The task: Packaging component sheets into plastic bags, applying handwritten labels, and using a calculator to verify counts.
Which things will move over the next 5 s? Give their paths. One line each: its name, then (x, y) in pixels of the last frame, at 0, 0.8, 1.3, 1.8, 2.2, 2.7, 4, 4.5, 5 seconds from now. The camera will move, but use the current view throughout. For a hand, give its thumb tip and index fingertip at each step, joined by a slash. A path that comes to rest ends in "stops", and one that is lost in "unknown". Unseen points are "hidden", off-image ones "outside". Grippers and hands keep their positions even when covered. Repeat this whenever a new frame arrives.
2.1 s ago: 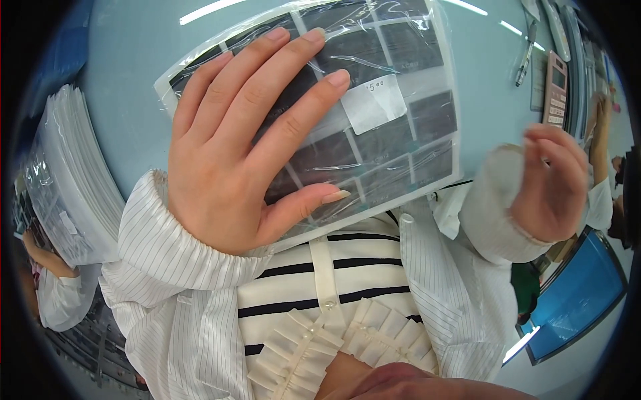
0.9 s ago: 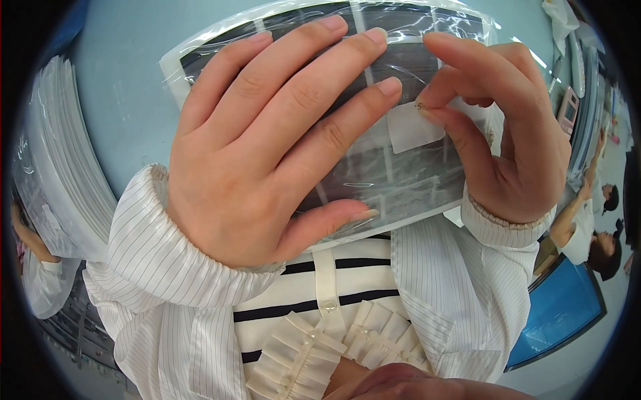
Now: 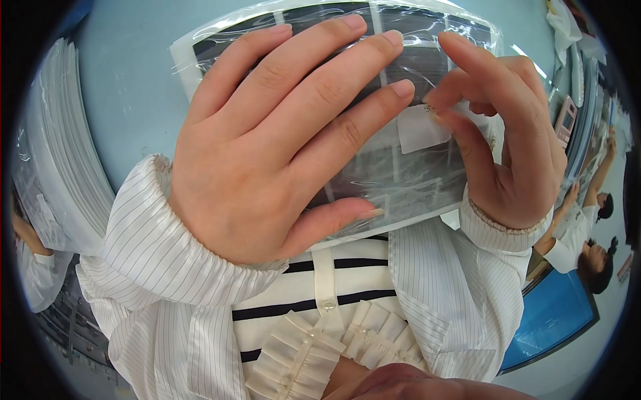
clear plastic bag of dark component sheets: hidden hidden hidden (361, 110) (389, 110) hidden hidden hidden hidden
right hand: (436, 105)/(436, 37) (451, 114)/(436, 38) (460, 125)/(464, 90) (458, 126)/(458, 92) (474, 135)/(477, 108) (476, 153)/(484, 124) (480, 170)/(477, 131) (488, 172)/(499, 149) (541, 207)/(545, 205)

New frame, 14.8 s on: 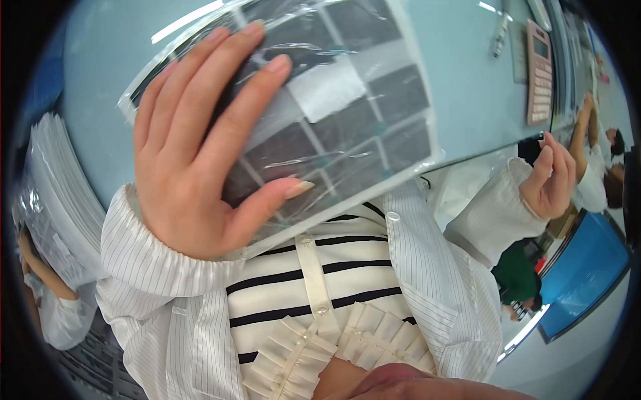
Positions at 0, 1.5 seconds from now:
left hand: (297, 179)/(271, 65) (299, 166)/(270, 44)
right hand: (547, 142)/(549, 135) (488, 158)/(491, 159)

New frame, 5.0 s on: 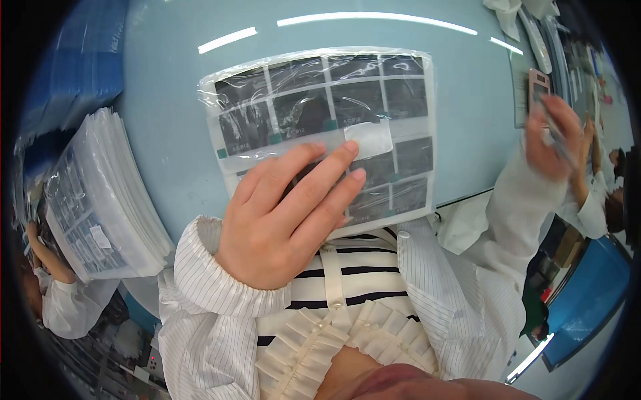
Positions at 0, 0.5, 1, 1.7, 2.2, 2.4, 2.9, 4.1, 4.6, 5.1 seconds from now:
clear pen with gray grip: (557, 138) (456, 168) (427, 180) (419, 180) (426, 179) (426, 176) (424, 175) (435, 166) (436, 169) (444, 172)
left hand: (327, 214)/(350, 175) (337, 211)/(348, 166) (341, 208)/(335, 152) (346, 211)/(334, 155) (347, 209)/(336, 152) (347, 209)/(337, 151) (348, 208)/(336, 150) (352, 210)/(336, 150) stops
right hand: (533, 115)/(546, 103) (548, 244)/(436, 135) (387, 167)/(406, 152) (381, 166)/(400, 157) (389, 167)/(405, 156) (392, 164)/(407, 154) (388, 163)/(404, 153) (396, 157)/(417, 149) (399, 159)/(418, 151) (402, 159)/(421, 153)

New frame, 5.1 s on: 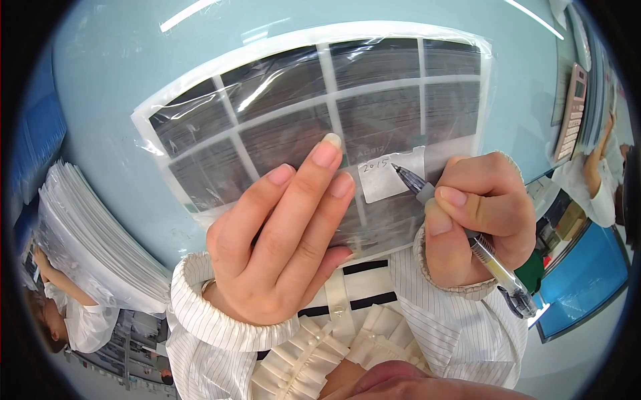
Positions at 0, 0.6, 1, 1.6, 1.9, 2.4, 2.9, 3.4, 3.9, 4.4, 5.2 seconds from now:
clear pen with gray grip: (471, 240) (472, 239) (476, 239) (482, 236) (480, 237) (484, 238) (461, 266) (452, 265) (462, 268) (457, 272) (448, 272)
right hand: (418, 207)/(445, 202) (420, 207)/(445, 201) (425, 202)/(448, 202) (435, 199)/(458, 202) (433, 199)/(456, 199) (440, 197)/(462, 197) (414, 235)/(436, 228) (407, 224)/(427, 222) (420, 227)/(439, 228) (412, 231)/(432, 232) (409, 224)/(422, 227)

